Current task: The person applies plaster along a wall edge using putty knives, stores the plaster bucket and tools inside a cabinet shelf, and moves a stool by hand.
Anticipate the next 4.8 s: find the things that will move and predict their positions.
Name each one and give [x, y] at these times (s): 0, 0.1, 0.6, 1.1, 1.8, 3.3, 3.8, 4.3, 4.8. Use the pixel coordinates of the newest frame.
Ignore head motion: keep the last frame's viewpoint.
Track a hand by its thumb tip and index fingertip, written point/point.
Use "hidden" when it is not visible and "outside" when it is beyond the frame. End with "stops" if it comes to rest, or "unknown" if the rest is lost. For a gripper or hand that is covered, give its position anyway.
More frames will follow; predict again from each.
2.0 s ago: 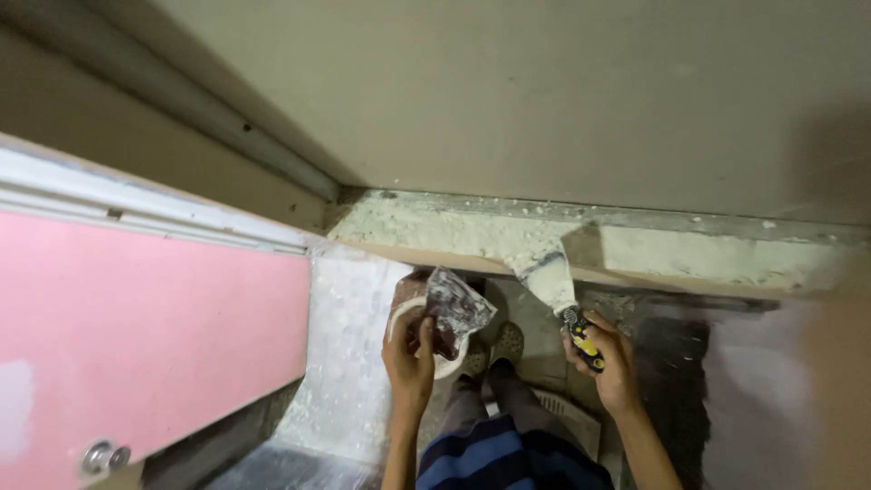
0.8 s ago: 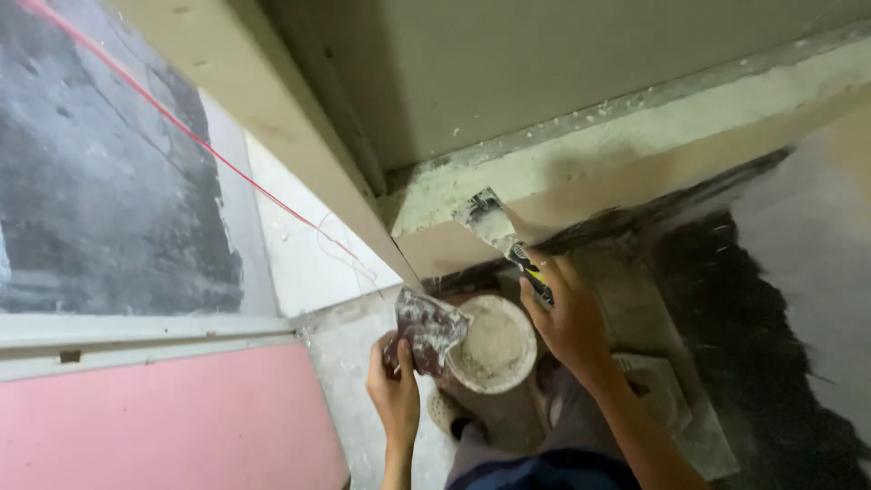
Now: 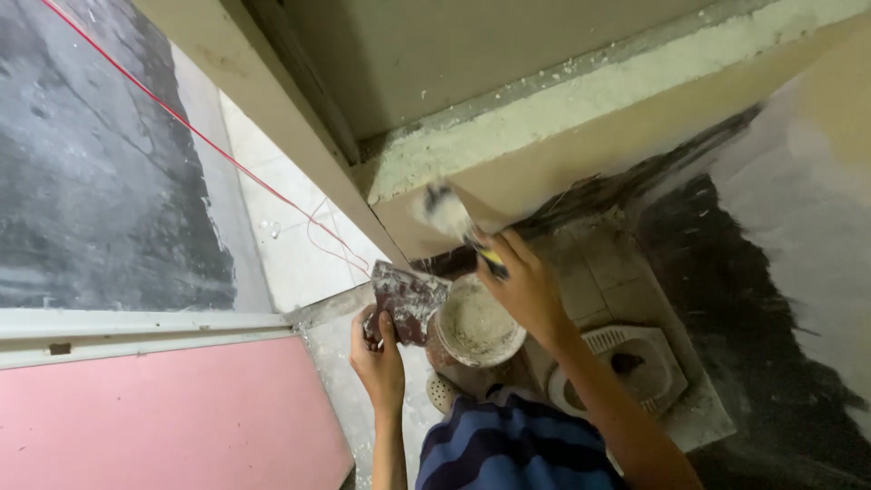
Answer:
putty knife with black and yellow handle: [467, 231] [484, 246] [524, 269] [508, 321] [509, 318] [255, 281] [220, 131] [261, 29] outside
wide dark red scraper: [404, 302] [411, 306] [458, 308] [467, 326] [460, 322] [189, 321] [172, 165] [230, 36] outside
white plaster bucket: [480, 321] [480, 321] [480, 321] [480, 321] [482, 322] [219, 297] [204, 152] [259, 41] outside
left hand: [384, 315]/[377, 307] [391, 318]/[386, 310] [440, 314]/[436, 310] [459, 331]/[456, 321] [450, 332]/[441, 328] [165, 318]/[163, 326] [170, 161]/[173, 171] [242, 27]/[245, 36] outside
right hand: [480, 261]/[480, 234] [501, 279]/[500, 249] [535, 294]/[536, 273] [518, 339]/[520, 323] [514, 326]/[528, 316] [260, 271]/[286, 261] [223, 131]/[257, 131] [265, 37]/[297, 53] outside

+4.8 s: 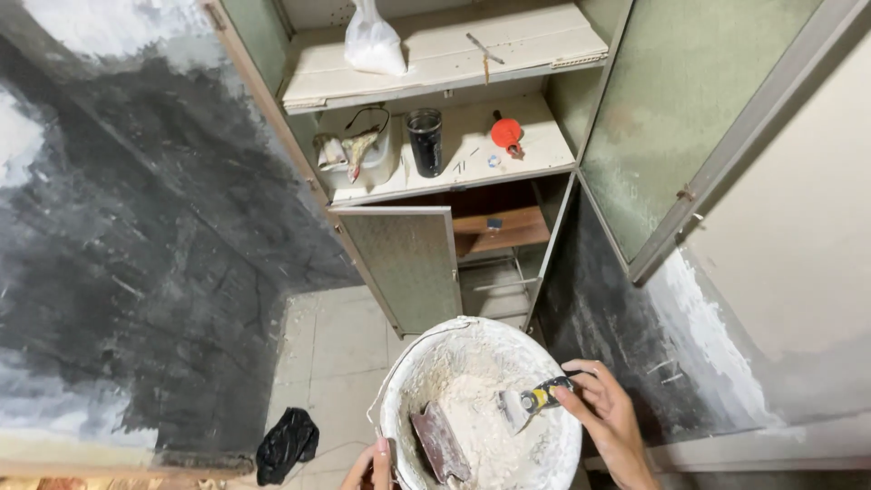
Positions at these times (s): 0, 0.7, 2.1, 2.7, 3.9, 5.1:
putty knife with black and yellow handle: [536, 397] [563, 165] outside outside hidden hidden
wide dark red scraper: [438, 441] [462, 190] hidden hidden hidden hidden
white plaster bucket: [479, 411] [505, 176] outside outside hidden hidden
left hand: [382, 440]/[388, 442] [419, 180]/[426, 184] outside [460, 59]/[452, 34] outside outside/[851, 430]
right hand: [556, 392]/[560, 369] [587, 185]/[606, 167] outside [542, 63]/[575, 30] outside outside

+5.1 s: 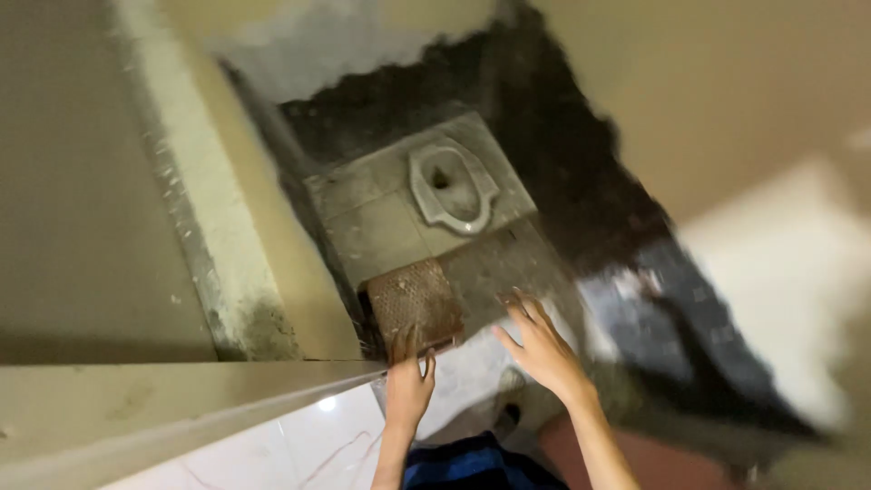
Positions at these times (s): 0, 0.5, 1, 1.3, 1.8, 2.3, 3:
brown woven plastic stool: [414, 306] [414, 306] [414, 306] [414, 306] [421, 300] [430, 308] [493, 435]
left hand: [433, 355]/[414, 327] [433, 347]/[406, 340] [433, 339]/[411, 348] [441, 337]/[430, 353] [428, 329]/[430, 344] [421, 372]/[422, 377] outside
right hand: [497, 332]/[505, 298] [485, 267]/[475, 241] [416, 241]/[393, 222] [415, 258]/[396, 249] [414, 282]/[404, 266] [405, 285]/[395, 278] [452, 397]/[438, 391]

